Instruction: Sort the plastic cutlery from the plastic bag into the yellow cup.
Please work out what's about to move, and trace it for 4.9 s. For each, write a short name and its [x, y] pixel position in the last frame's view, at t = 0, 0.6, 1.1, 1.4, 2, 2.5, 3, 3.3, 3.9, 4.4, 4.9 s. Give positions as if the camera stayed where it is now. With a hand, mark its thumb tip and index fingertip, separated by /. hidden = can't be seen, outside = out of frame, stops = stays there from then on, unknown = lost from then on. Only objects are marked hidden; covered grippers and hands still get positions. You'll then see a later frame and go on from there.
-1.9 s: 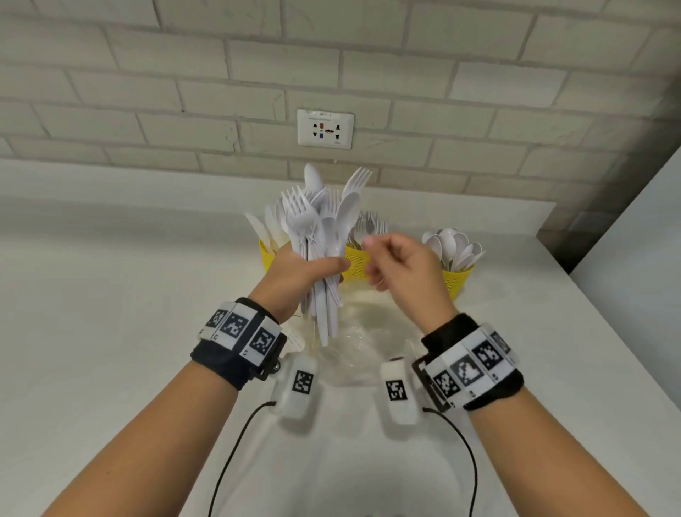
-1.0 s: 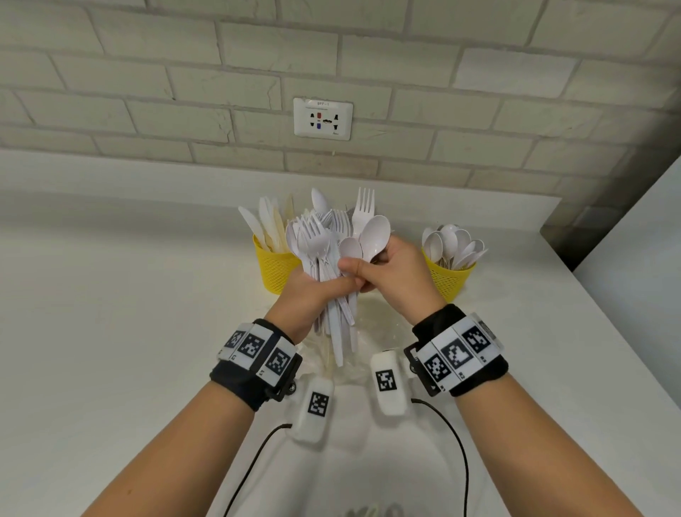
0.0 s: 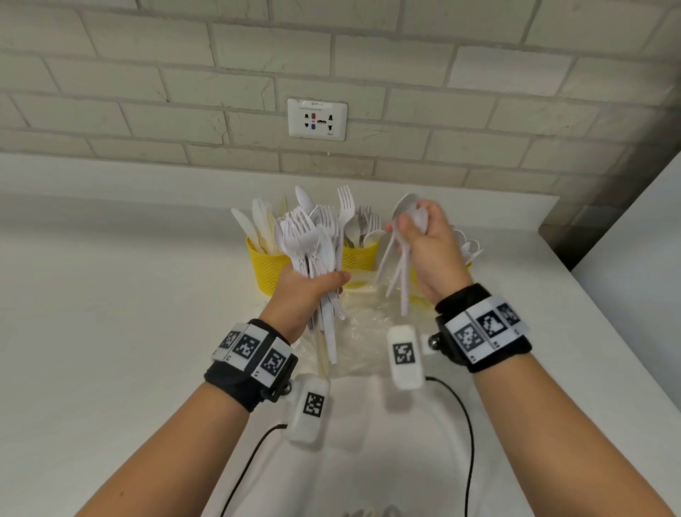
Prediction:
bunch of mixed white plastic cutlery: [317, 261] [315, 268] [322, 267] [329, 267] [310, 265] [314, 266] [294, 264] [287, 265] [289, 266] [302, 266] [300, 266]
few white plastic spoons: [403, 243] [458, 219] hidden hidden hidden hidden hidden hidden hidden hidden hidden
few white plastic forks: hidden hidden hidden hidden [351, 229] [350, 219] [384, 171] [366, 191] hidden hidden hidden
white plastic spoon: hidden hidden hidden hidden hidden hidden hidden hidden hidden [312, 204] [407, 157]
left hand: [345, 275]/[337, 267] [343, 283]/[333, 271] [350, 285]/[342, 274] [356, 289]/[351, 274] [339, 283]/[332, 271] [341, 289]/[335, 279] [319, 284]/[313, 276] [313, 285]/[305, 278] [314, 283]/[308, 275] [328, 284]/[326, 276] [322, 283]/[317, 277]
right hand: [400, 214]/[401, 206] [460, 193]/[451, 185] [434, 240]/[433, 241] [363, 210]/[359, 218] [328, 225]/[332, 220] [339, 212]/[336, 205] [396, 146]/[394, 138] [365, 166]/[361, 153] [352, 207]/[338, 197] [311, 193]/[305, 199] [421, 124]/[426, 119]

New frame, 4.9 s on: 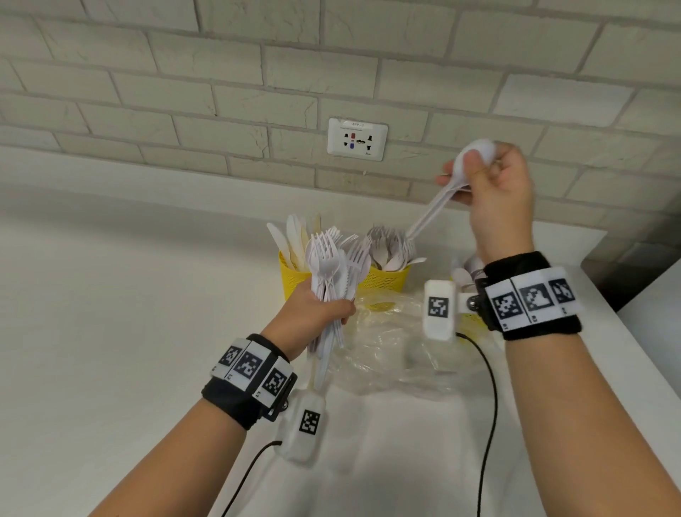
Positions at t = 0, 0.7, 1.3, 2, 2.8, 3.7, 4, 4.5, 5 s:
bunch of mixed white plastic cutlery: [332, 288] [352, 281] [304, 286] [260, 284] [301, 284] [305, 272] [304, 271] [306, 271] [317, 273]
white plastic knife: hidden hidden [342, 239] [310, 239] hidden hidden hidden hidden hidden
white plastic fork: hidden hidden hidden hidden [328, 267] [390, 239] hidden hidden hidden
pair of white plastic spoons: hidden hidden hidden hidden hidden hidden hidden [353, 232] [368, 237]
left hand: [353, 307]/[347, 301] [383, 296]/[373, 286] [339, 303]/[331, 287] [294, 291]/[287, 288] [337, 291]/[332, 277] [335, 284]/[322, 286] [336, 281]/[324, 285] [335, 292]/[339, 286] [343, 306]/[365, 277]
right hand: [469, 154]/[476, 150] [439, 240]/[443, 229] [358, 198]/[360, 206] [306, 236]/[312, 224] [321, 265]/[324, 254] [401, 215]/[393, 212] [378, 237]/[375, 230] [368, 206]/[349, 218] [347, 239]/[342, 224]

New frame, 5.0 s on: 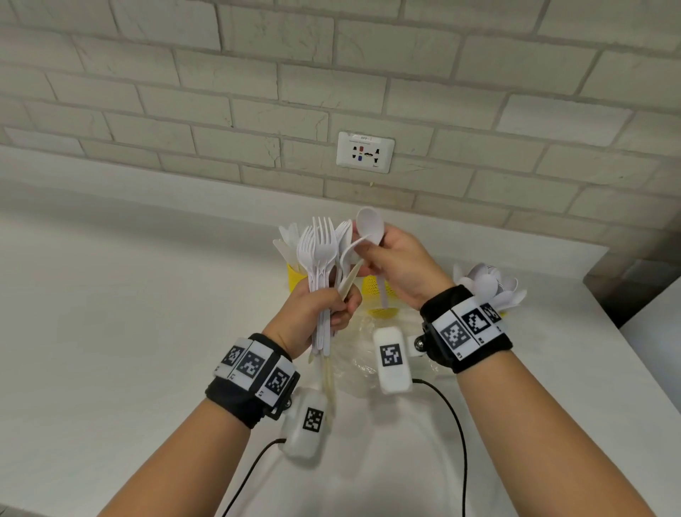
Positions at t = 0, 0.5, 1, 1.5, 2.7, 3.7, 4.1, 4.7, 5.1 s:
bunch of mixed white plastic cutlery: [323, 275] [337, 274] [348, 270] [341, 265] [229, 164] [292, 256] [349, 275] [383, 295] [379, 297]
pair of white plastic spoons: [372, 243] [401, 230] [513, 250] hidden hidden hidden hidden hidden hidden
cream plastic knife: hidden hidden hidden [353, 369] [353, 244] hidden hidden hidden hidden
bunch of white plastic forks: hidden hidden hidden hidden hidden hidden [374, 258] [433, 270] [506, 246]
left hand: [347, 307]/[369, 281] [359, 295]/[374, 276] [371, 293]/[381, 277] [363, 276]/[367, 272] [262, 166]/[261, 168] [318, 262]/[319, 263] [377, 283]/[373, 264] [416, 305]/[405, 314] [405, 301]/[405, 310]
right hand: [352, 244]/[348, 230] [396, 214]/[388, 216] [512, 240]/[510, 230] [474, 265]/[477, 269] [354, 266]/[343, 279] [317, 210]/[310, 213] [367, 251]/[367, 242] [437, 248]/[435, 246] [514, 218]/[521, 214]

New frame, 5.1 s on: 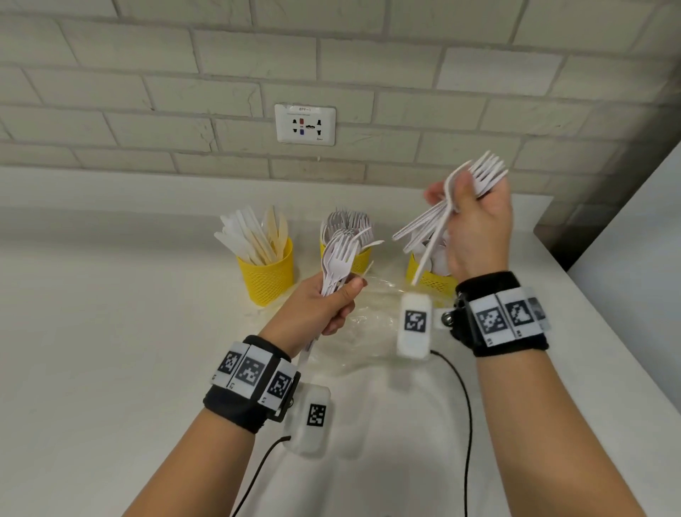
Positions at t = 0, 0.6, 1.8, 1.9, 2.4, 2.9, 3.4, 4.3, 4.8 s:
bunch of mixed white plastic cutlery: [333, 277] [322, 272] [311, 271] [312, 271] [313, 270] [326, 273] [318, 270] [319, 268] [292, 265]
bunch of white plastic forks: [452, 208] [486, 198] [489, 205] [483, 211] hidden hidden hidden hidden hidden
small bunch of white plastic forks: hidden hidden hidden hidden hidden hidden [346, 231] [358, 233] [393, 175]
left hand: [359, 278]/[362, 287] [349, 272]/[347, 282] [338, 274]/[336, 279] [339, 273]/[336, 279] [341, 274]/[342, 281] [351, 274]/[376, 280] [340, 261]/[358, 281] [349, 268]/[330, 279] [325, 259]/[302, 280]
right hand: [457, 178]/[462, 173] [483, 174]/[489, 176] [502, 181]/[494, 178] [492, 188]/[484, 180] [452, 228]/[442, 210] [350, 223]/[336, 220] [334, 223]/[330, 225] [338, 227]/[336, 228] [396, 156]/[395, 147]

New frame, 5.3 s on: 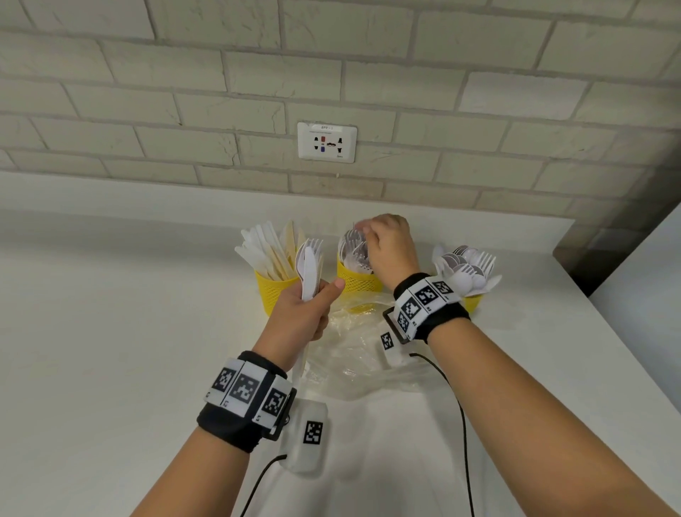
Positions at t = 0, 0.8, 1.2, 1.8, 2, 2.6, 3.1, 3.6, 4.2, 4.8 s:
bunch of mixed white plastic cutlery: [309, 285] [341, 294] [428, 251] [422, 161] [393, 151] [349, 203] [365, 218] [322, 214] [310, 243] [316, 267]
white plastic fork: hidden hidden hidden hidden [500, 212] [366, 250] hidden hidden hidden hidden
white plastic fork: hidden hidden hidden hidden hidden hidden hidden [419, 226] [382, 369] [362, 368]
left hand: [341, 281]/[321, 301] [372, 294]/[351, 310] [429, 265]/[427, 258] [426, 168]/[416, 168] [388, 157]/[376, 154] [360, 212]/[350, 209] [376, 226]/[369, 232] [335, 221]/[341, 225] [324, 250]/[330, 256] [332, 273]/[331, 280]
right hand: [370, 226]/[359, 222] [460, 285]/[463, 267] [461, 266]/[457, 264] [486, 262]/[470, 255] [510, 208]/[495, 196] [369, 248]/[359, 239] [451, 258]/[458, 261] [466, 162]/[462, 165] [364, 333]/[362, 334] [372, 362]/[369, 356]

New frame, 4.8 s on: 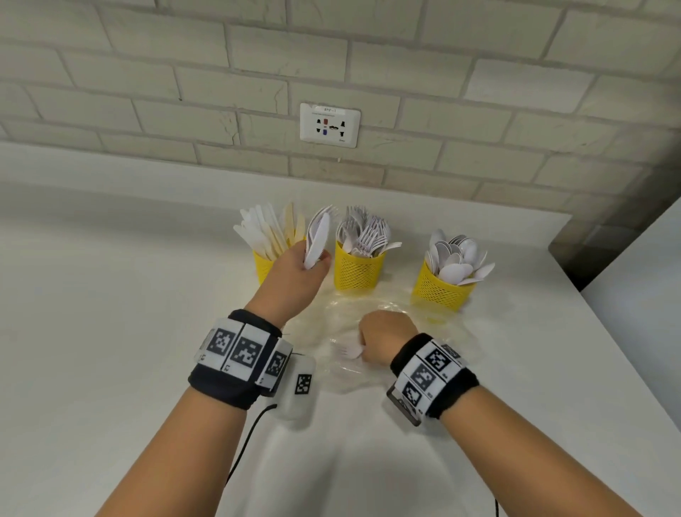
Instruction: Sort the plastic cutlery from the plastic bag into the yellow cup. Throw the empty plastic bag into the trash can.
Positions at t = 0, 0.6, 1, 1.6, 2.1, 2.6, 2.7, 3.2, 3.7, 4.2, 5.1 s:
bunch of mixed white plastic cutlery: [315, 247] [295, 256] [291, 257] [336, 266] [385, 276] [367, 262] [357, 257] [325, 253] [282, 221] [288, 190] hidden
white plastic fork: [356, 351] [386, 201] [351, 231] hidden hidden hidden hidden hidden hidden hidden hidden
white plastic spoon: hidden hidden hidden hidden [422, 255] [442, 240] [456, 232] hidden hidden hidden hidden
white plastic fork: hidden hidden hidden hidden [408, 254] [421, 242] [415, 242] [378, 236] [417, 175] [361, 235] hidden
left hand: [330, 255]/[329, 261] [320, 253]/[325, 270] [320, 262]/[318, 267] [369, 282]/[359, 285] [407, 282]/[417, 292] [383, 262]/[398, 255] [371, 255]/[381, 270] [344, 250]/[346, 270] [295, 205]/[313, 232] [301, 184]/[304, 200] [364, 297]/[353, 244]
right hand: [366, 345]/[364, 339] [378, 200]/[381, 197] [353, 221]/[349, 218] [354, 236]/[332, 228] [441, 235]/[421, 238] [471, 227]/[456, 226] [483, 222]/[463, 218] [464, 251]/[458, 261] [449, 145]/[435, 139] [375, 232]/[364, 208] [393, 381]/[385, 295]

